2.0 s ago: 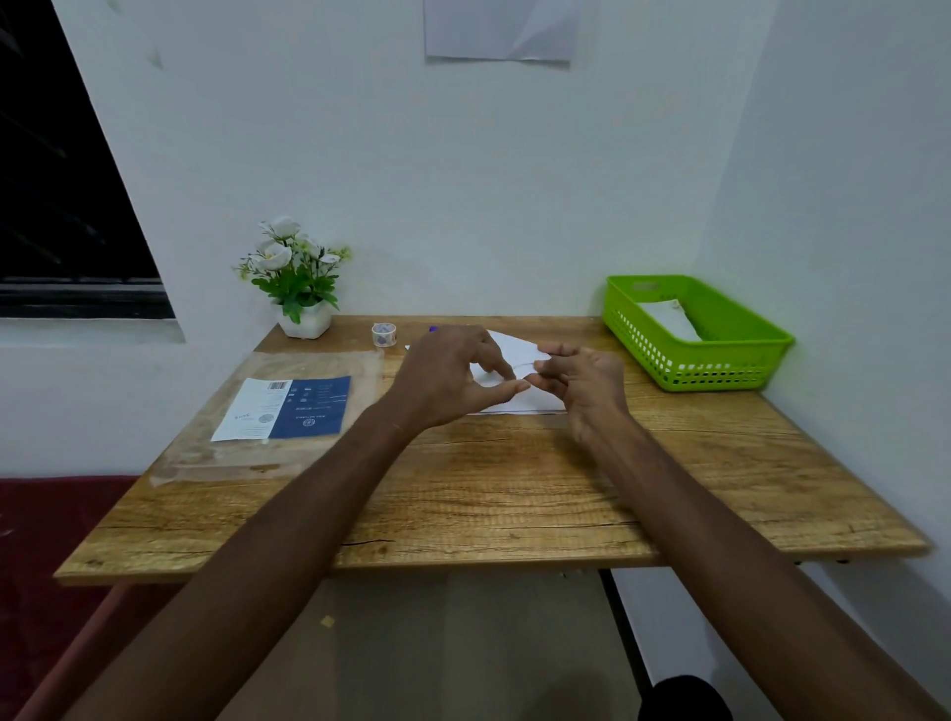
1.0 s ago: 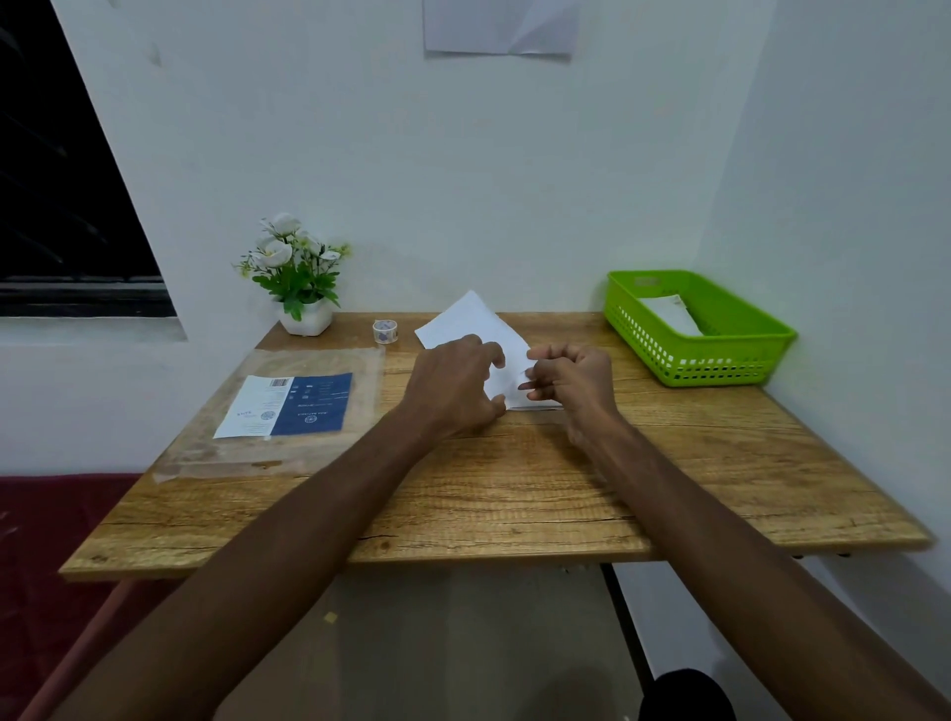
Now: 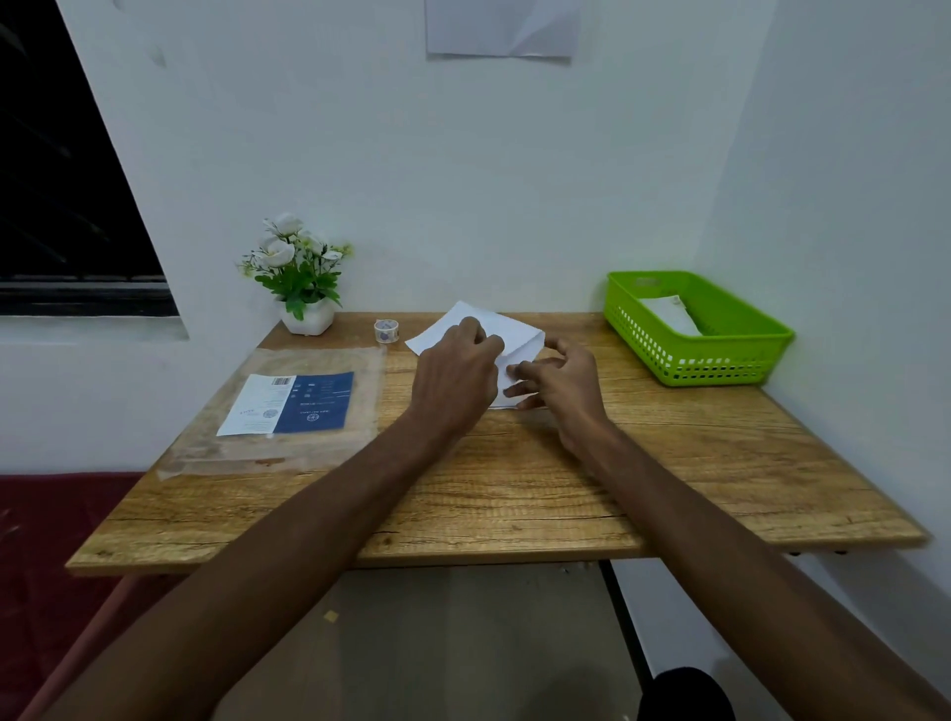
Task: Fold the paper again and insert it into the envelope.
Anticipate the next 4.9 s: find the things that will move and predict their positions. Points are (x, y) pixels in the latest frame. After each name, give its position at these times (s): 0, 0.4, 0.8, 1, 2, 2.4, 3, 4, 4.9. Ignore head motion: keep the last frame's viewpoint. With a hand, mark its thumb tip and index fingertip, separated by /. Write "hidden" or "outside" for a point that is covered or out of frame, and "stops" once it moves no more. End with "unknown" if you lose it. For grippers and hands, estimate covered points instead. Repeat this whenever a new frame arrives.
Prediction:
white envelope: (481, 339) (475, 339) (471, 341) (475, 344) (476, 349) (478, 357) (471, 354) (473, 358) (465, 347)
folded white paper: (507, 406) (507, 406) (504, 401) (510, 402) (586, 363) (626, 377) (602, 425) (538, 424) (499, 385)
left hand: (479, 359)/(484, 356) (480, 356)/(496, 338) (476, 356)/(497, 340) (475, 356)/(497, 343) (487, 368)/(501, 352) (508, 384)/(515, 359) (509, 382)/(510, 372) (505, 380)/(509, 375) (482, 369)/(490, 370)
right hand: (512, 372)/(530, 344) (523, 367)/(512, 362) (526, 397)/(529, 366) (523, 399)/(526, 372) (614, 376)/(624, 364) (646, 395)/(662, 365) (627, 438)/(640, 401) (566, 436)/(573, 397) (539, 406)/(538, 384)

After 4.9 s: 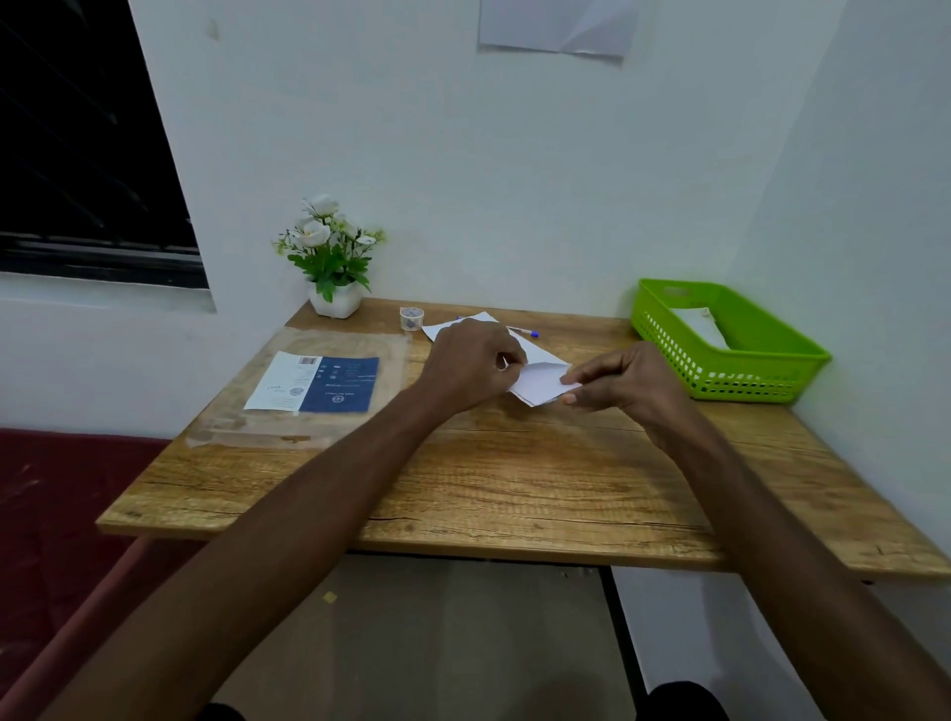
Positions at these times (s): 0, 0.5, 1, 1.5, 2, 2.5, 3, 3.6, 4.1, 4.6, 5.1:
white envelope: (495, 342) (505, 347) (507, 355) (515, 357) (527, 363) (530, 357) (531, 355) (530, 362) (529, 353) (567, 322) (531, 302)
left hand: (511, 365)/(519, 367) (527, 373)/(530, 374) (531, 379)/(537, 378) (529, 378)/(539, 376) (545, 385)/(550, 381) (532, 383)/(535, 378) (535, 411)/(523, 400) (521, 410)/(535, 411) (527, 405)/(531, 390) (526, 335)/(535, 329) (461, 268)/(462, 262)
right hand: (565, 407)/(567, 385) (553, 387)/(579, 366) (553, 402)/(553, 375) (544, 411)/(552, 377) (543, 396)/(565, 374) (550, 423)/(555, 382) (559, 408)/(570, 387) (571, 408)/(578, 402) (571, 387)/(580, 383) (589, 354)/(617, 303) (606, 328)/(629, 304)

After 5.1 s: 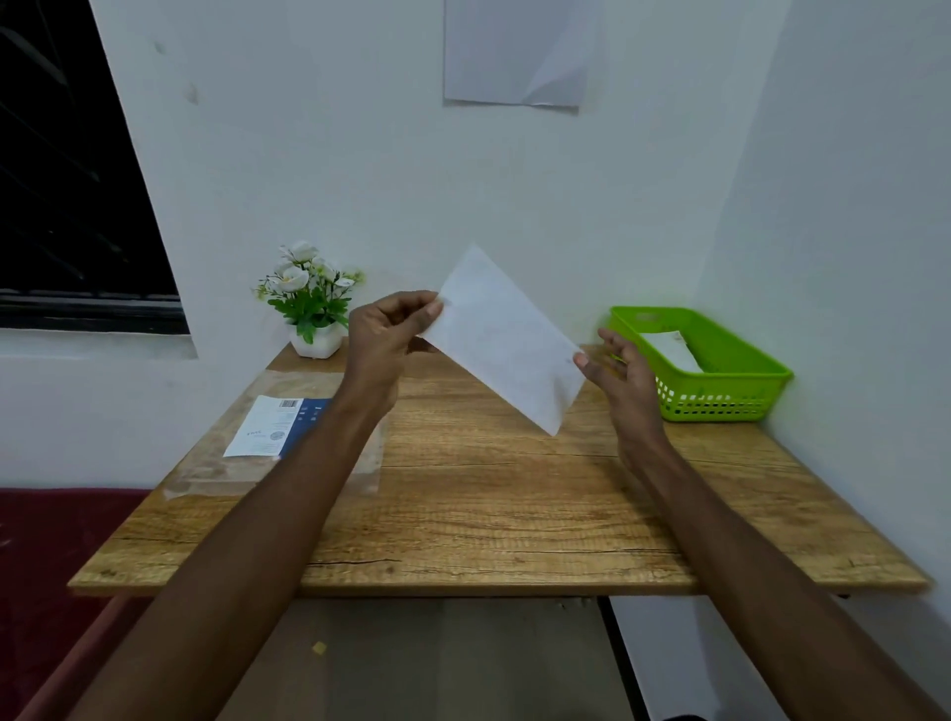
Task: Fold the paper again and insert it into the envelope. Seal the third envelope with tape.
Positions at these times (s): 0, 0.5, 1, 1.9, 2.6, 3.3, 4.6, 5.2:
white envelope: (502, 337) (504, 421) (529, 466) (528, 468) (526, 462) (518, 466) stops
small tape roll: (392, 356) (392, 356) (392, 356) (392, 356) (392, 356) (381, 350) (459, 369) (470, 372)
left hand: (433, 308)/(435, 303) (432, 382)/(433, 378) (468, 404)/(464, 395) (482, 410)/(467, 409) (476, 406)/(462, 395) (376, 367)/(366, 355) (460, 364)/(455, 365) (455, 367)/(453, 367)
right hand: (577, 358)/(598, 334) (523, 429)/(540, 411) (518, 439)/(523, 412) (499, 424)/(495, 399) (489, 419)/(503, 391) (386, 353)/(393, 357) (459, 374)/(485, 389) (470, 377)/(483, 377)

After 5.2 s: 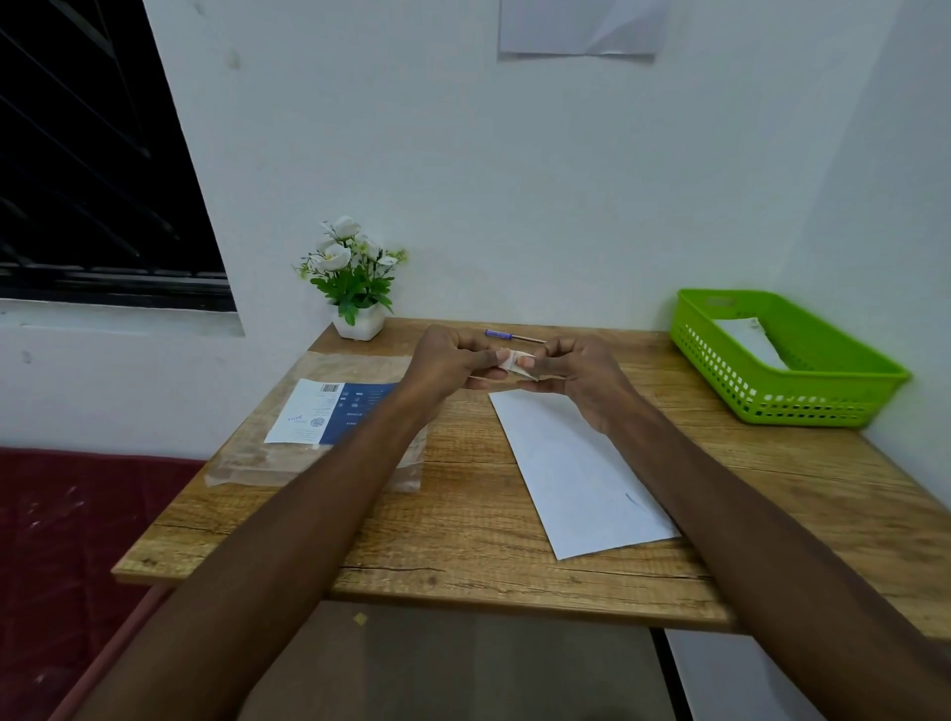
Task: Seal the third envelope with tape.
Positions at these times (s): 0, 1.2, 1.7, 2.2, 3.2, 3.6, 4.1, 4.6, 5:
small tape roll: (522, 363) (540, 355) (544, 350) (548, 345) (543, 363) (539, 364) (534, 364) (535, 362) (541, 360)
left hand: (504, 356)/(502, 356) (505, 351)/(510, 354) (504, 346)/(510, 349) (507, 342)/(512, 345) (523, 363)/(520, 363) (517, 362)/(516, 363) (514, 364)/(506, 367) (516, 363)/(512, 365) (517, 364)/(515, 363)
right hand: (521, 367)/(535, 368) (546, 352)/(548, 354) (551, 344)/(552, 348) (555, 339)/(550, 343) (542, 363)/(548, 365) (539, 363)/(547, 366) (531, 363)/(548, 366) (532, 361)/(538, 367) (544, 357)/(537, 365)

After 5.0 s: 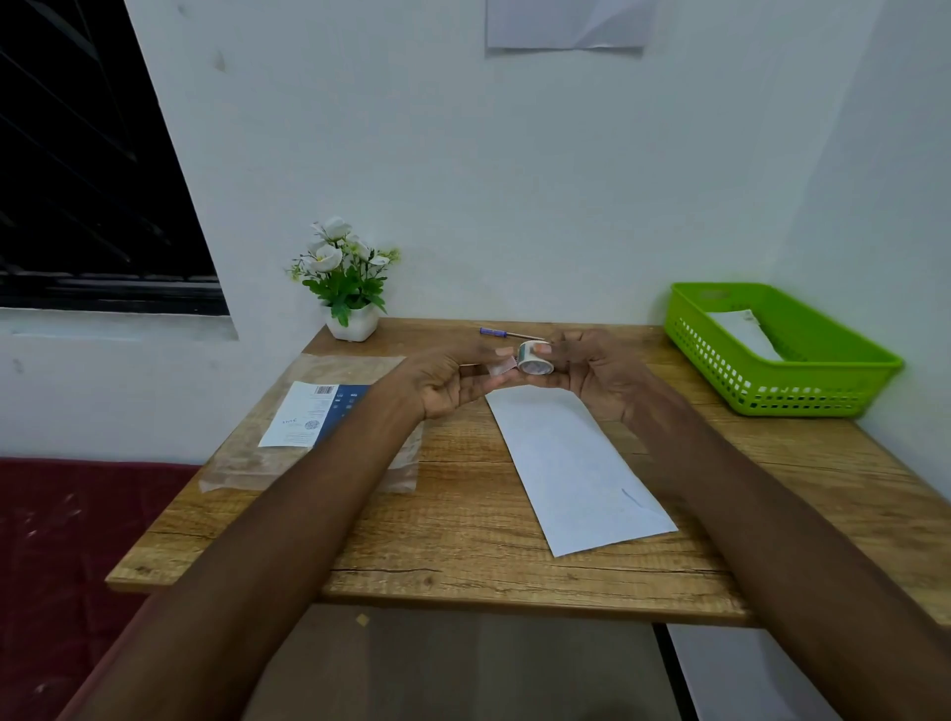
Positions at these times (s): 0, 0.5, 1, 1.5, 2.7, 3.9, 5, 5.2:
small tape roll: (535, 357) (537, 353) (534, 358) (448, 341) stops
small piece of tape: hidden hidden (498, 343) (431, 343) (505, 345) (518, 357) (558, 381) (558, 381)
left hand: (511, 362)/(509, 360) (512, 353)/(510, 356) (502, 330)/(496, 343) (437, 323)/(430, 346) (507, 335)/(506, 357) (511, 349)/(514, 355) (540, 394)/(541, 379) (537, 394)/(541, 374)
right hand: (537, 354)/(531, 362) (539, 345)/(528, 354) (529, 361)/(533, 350) (449, 348)/(462, 329) (504, 345)/(506, 343) (526, 357)/(532, 354) (571, 408)/(572, 384) (567, 404)/(571, 384)

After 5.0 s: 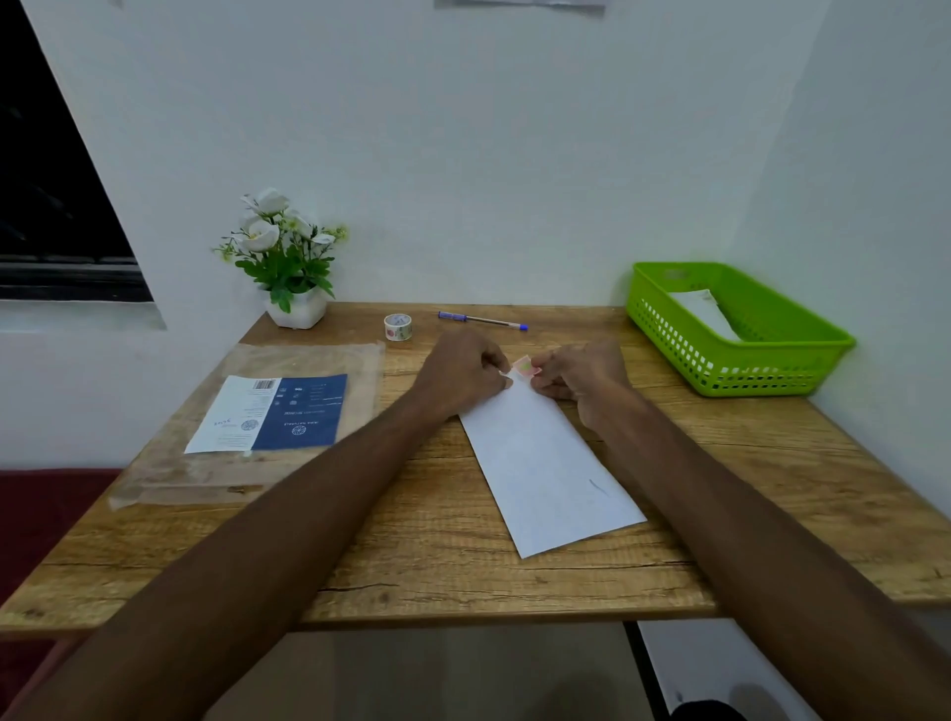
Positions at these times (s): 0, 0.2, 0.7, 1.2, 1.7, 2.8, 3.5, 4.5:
left hand: (503, 381)/(503, 366) (500, 382)/(504, 360) (487, 372)/(511, 358) (486, 371)/(511, 362) (484, 373)/(521, 361) (497, 371)/(535, 363) (491, 389)/(509, 376) (484, 384)/(480, 375)
right hand: (535, 395)/(535, 370) (530, 391)/(534, 371) (518, 379)/(532, 372) (515, 378)/(531, 373) (517, 378)/(531, 374) (530, 383)/(530, 380) (553, 381)/(518, 374) (558, 382)/(541, 385)

